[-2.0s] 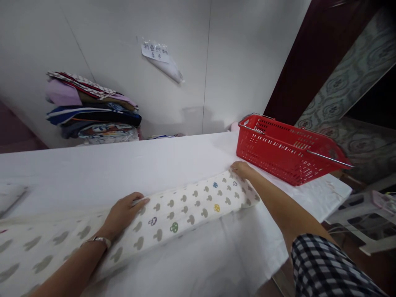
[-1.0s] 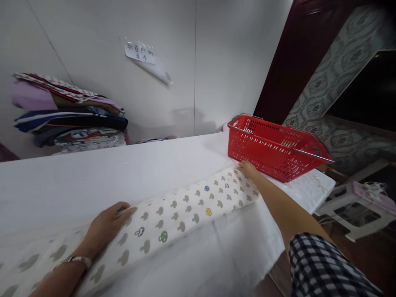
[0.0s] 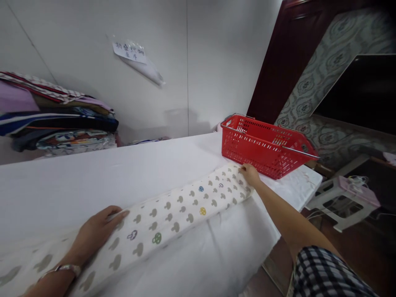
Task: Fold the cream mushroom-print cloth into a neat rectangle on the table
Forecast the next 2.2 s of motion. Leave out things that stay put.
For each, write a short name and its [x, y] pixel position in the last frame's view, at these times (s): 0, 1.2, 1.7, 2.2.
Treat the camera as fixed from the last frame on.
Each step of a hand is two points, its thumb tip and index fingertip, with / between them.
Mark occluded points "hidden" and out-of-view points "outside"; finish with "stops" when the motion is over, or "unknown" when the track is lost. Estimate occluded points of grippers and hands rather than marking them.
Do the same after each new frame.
cream mushroom-print cloth: [111, 247] [128, 247] [115, 254] [129, 245]
left hand: [125, 210]/[122, 215] [128, 216]/[125, 218] [111, 230]/[106, 224] [12, 272]/[26, 260]

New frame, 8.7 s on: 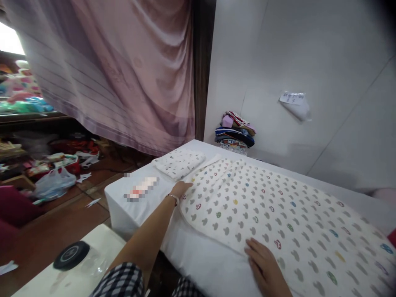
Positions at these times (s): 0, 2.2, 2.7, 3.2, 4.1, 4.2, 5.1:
cream mushroom-print cloth: [269, 210] [265, 203] [259, 200] [262, 201] [265, 213] [268, 215] [248, 208]

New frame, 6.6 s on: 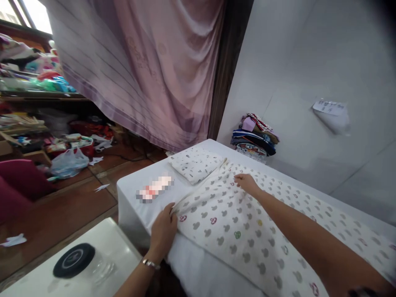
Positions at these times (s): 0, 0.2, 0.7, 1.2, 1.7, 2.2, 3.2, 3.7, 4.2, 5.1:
cream mushroom-print cloth: [282, 227] [272, 223] [261, 220] [250, 206] [264, 207] [281, 232] [282, 226] [287, 230] [309, 248] [313, 250]
right hand: [235, 179]/[233, 180] [227, 164]/[230, 164] [230, 151]/[229, 152] [223, 153]/[223, 151] [212, 214]/[205, 208] [242, 296]/[230, 273] outside/[274, 296] outside outside/[275, 295] [291, 289]/[284, 287]

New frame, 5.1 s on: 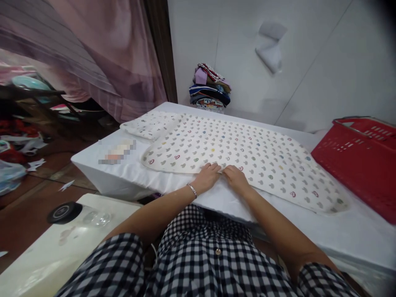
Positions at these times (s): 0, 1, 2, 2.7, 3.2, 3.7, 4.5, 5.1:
cream mushroom-print cloth: [235, 150] [234, 152] [233, 152] [224, 150] [224, 151] [225, 152] [230, 153] [231, 152]
left hand: [221, 176]/[218, 178] [216, 184]/[219, 185] [216, 187]/[216, 187] [153, 160]/[149, 161] [139, 159]/[139, 162] [141, 159]/[137, 156] [157, 157]/[153, 154] [184, 178]/[185, 178]
right hand: [224, 173]/[222, 175] [234, 186]/[227, 179] [233, 192]/[228, 193] [231, 197]/[227, 194] [230, 195]/[225, 193] [228, 194]/[222, 189] [217, 187]/[212, 183] [210, 182]/[208, 183]

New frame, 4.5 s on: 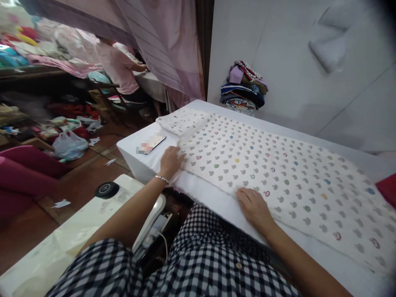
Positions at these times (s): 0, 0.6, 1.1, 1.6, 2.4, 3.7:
cream mushroom-print cloth: [263, 165] [264, 163] [263, 163] [260, 163] [261, 163] [253, 160]
left hand: [184, 154]/[181, 151] [207, 181]/[208, 181] [207, 178]/[209, 179] [198, 182]/[203, 183] [198, 180]/[203, 180] [172, 158]/[169, 159]
right hand: [242, 199]/[236, 193] [235, 192]/[231, 191] [232, 194]/[227, 193] [227, 197]/[224, 193] [227, 192]/[225, 192] [224, 195]/[223, 196]

